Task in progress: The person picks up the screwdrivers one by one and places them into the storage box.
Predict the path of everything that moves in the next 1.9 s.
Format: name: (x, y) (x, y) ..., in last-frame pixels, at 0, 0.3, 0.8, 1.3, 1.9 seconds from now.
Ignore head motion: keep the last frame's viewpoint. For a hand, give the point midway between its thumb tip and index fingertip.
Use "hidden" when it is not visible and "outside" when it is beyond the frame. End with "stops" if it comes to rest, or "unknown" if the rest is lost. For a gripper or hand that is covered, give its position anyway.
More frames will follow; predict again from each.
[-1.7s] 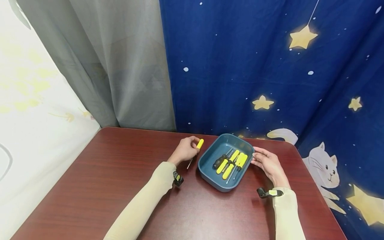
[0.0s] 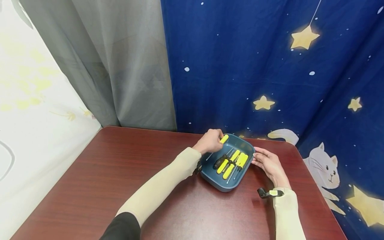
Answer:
left hand: (218, 142) (220, 145) (223, 150) (227, 152) (226, 151)

